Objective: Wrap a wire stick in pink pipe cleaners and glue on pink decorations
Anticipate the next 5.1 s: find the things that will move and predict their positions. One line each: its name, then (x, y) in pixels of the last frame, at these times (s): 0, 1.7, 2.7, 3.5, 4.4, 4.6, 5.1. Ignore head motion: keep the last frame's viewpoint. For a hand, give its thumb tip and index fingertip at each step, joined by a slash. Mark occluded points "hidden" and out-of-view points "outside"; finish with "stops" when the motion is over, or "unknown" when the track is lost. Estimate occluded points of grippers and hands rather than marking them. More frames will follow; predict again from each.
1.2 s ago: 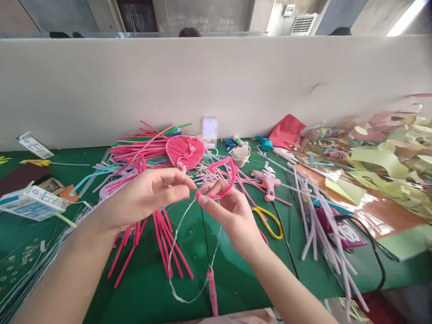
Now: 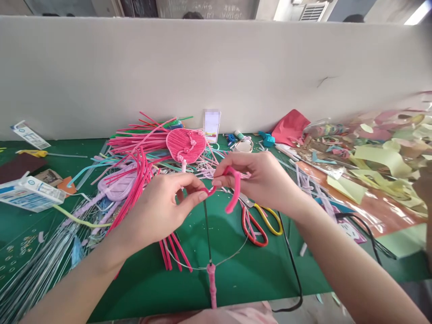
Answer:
wire hoop frame with pink handle: (208, 236) (207, 248) (203, 238) (204, 237) (205, 242) (205, 244) (205, 246)
hot pink pipe cleaner: (229, 178) (219, 193) (217, 185) (217, 177) (206, 187) (203, 191) (204, 192)
right hand: (219, 183)/(216, 182) (203, 203)/(209, 208) (210, 201)/(211, 206) (208, 191)/(213, 194) (202, 199)/(207, 199) (203, 199)/(204, 201) (200, 201)/(203, 200)

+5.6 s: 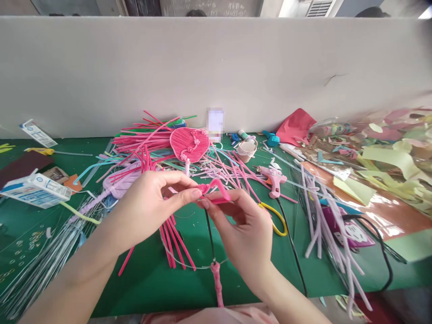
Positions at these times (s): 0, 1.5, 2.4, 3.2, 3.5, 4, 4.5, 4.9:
wire hoop frame with pink handle: (211, 236) (217, 235) (219, 240) (216, 245) (213, 242) (222, 239) (227, 232) (224, 233)
hot pink pipe cleaner: (215, 187) (224, 181) (223, 188) (212, 196) (213, 192) (225, 188) (234, 179) (229, 184)
left hand: (206, 191)/(200, 195) (214, 192)/(211, 201) (222, 198)/(217, 208) (220, 207)/(207, 183) (206, 200)/(204, 179) (210, 190)/(214, 181) (218, 190)/(216, 191) (221, 190)/(219, 194)
right hand: (204, 202)/(209, 205) (220, 191)/(226, 189) (222, 189)/(227, 194) (217, 210)/(201, 202) (214, 198)/(210, 196) (223, 188)/(219, 193) (232, 169)/(235, 176) (226, 174)/(230, 177)

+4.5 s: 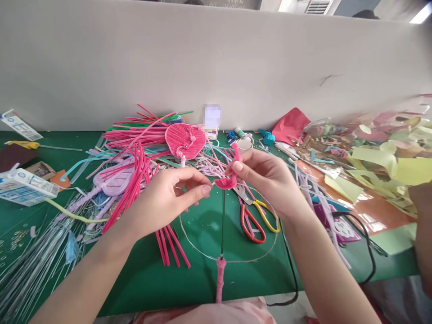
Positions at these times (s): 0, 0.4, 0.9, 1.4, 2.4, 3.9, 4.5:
wire hoop frame with pink handle: (223, 230) (219, 232) (209, 230) (213, 230) (209, 230) (213, 229) (216, 232)
hot pink pipe cleaner: (231, 176) (225, 182) (208, 195) (215, 190) (218, 192) (214, 186) (221, 188)
left hand: (213, 187)/(211, 188) (217, 188)/(215, 192) (203, 182)/(198, 191) (207, 184)/(203, 192) (211, 182)/(203, 195) (212, 184)/(208, 191) (215, 188)/(211, 197)
right hand: (229, 166)/(231, 173) (223, 171)/(227, 175) (227, 205)/(217, 210) (213, 198)/(228, 203) (220, 198)/(217, 205) (237, 182)/(214, 190) (228, 178)/(222, 190)

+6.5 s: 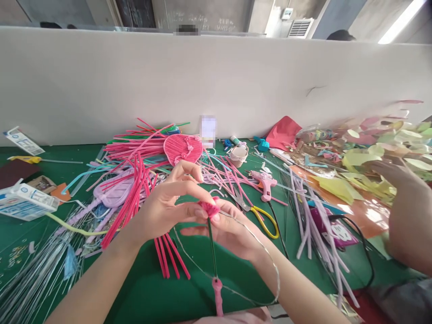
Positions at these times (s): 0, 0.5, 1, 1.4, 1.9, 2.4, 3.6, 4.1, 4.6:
wire hoop frame with pink handle: (213, 250) (204, 241) (205, 239) (205, 239) (205, 242) (206, 238) (207, 239) stops
hot pink pipe cleaner: (210, 209) (203, 198) (209, 195) (208, 201) (209, 201) (201, 194) (203, 195) (207, 193) (207, 197)
left hand: (210, 206)/(209, 209) (194, 190)/(195, 195) (202, 195)/(199, 203) (202, 197)/(199, 204) (202, 199)/(201, 205) (204, 195)/(200, 202) (206, 197)/(202, 203) (210, 198)/(206, 197) (211, 201)/(206, 205)
right hand: (212, 218)/(207, 219) (202, 209)/(210, 214) (206, 204)/(209, 202) (208, 206)/(207, 208) (213, 200)/(209, 209) (211, 199)/(217, 210) (211, 192)/(215, 193) (217, 192)/(217, 197) (214, 193)/(216, 192)

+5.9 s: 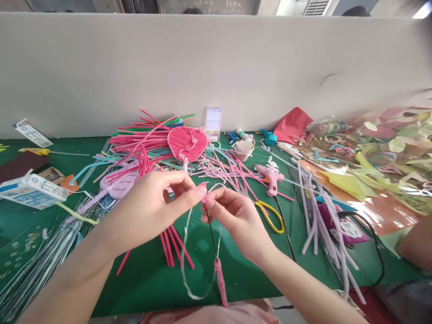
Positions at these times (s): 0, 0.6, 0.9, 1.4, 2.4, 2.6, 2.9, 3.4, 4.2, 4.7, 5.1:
wire hoop frame with pink handle: (212, 236) (216, 235) (215, 232) (218, 231) (215, 229) (216, 228) (217, 228) stops
hot pink pipe cleaner: (203, 189) (208, 191) (207, 188) (211, 187) (210, 185) (210, 183) (212, 184) stops
left hand: (204, 191)/(195, 206) (209, 194)/(203, 205) (210, 194)/(209, 196) (214, 192)/(209, 197) (217, 190)/(208, 197) (219, 189)/(208, 196) (218, 186)/(212, 195) (219, 189)/(211, 197) (222, 190)/(216, 194) (218, 184)/(213, 185) (219, 186)/(213, 189)
right hand: (204, 202)/(204, 207) (214, 203)/(211, 206) (218, 201)/(211, 205) (221, 193)/(220, 199) (231, 184)/(220, 190) (228, 186)/(222, 196) (223, 186)/(223, 190) (223, 184)/(224, 187) (228, 183)/(225, 189) (226, 182)/(226, 188) (225, 187)/(222, 183)

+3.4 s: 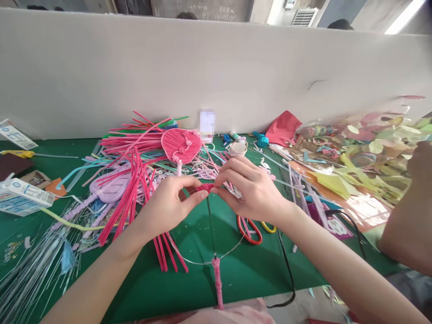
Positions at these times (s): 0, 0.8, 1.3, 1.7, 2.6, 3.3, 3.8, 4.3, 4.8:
hot pink pipe cleaner: (205, 188) (208, 187) (208, 187) (208, 188) (206, 189) (219, 188) (214, 185) (216, 183) (208, 187)
left hand: (213, 191)/(205, 199) (215, 192)/(210, 196) (211, 186)/(207, 187) (212, 188)/(207, 191) (197, 188)/(203, 178) (218, 191)/(222, 184) (215, 189)/(212, 188) stops
right hand: (217, 186)/(217, 189) (222, 185)/(218, 191) (219, 184)/(219, 190) (219, 189)/(215, 185) (216, 196)/(212, 199) (227, 186)/(224, 186) (218, 178)/(213, 200) (219, 174)/(221, 181) (217, 197)/(218, 200)

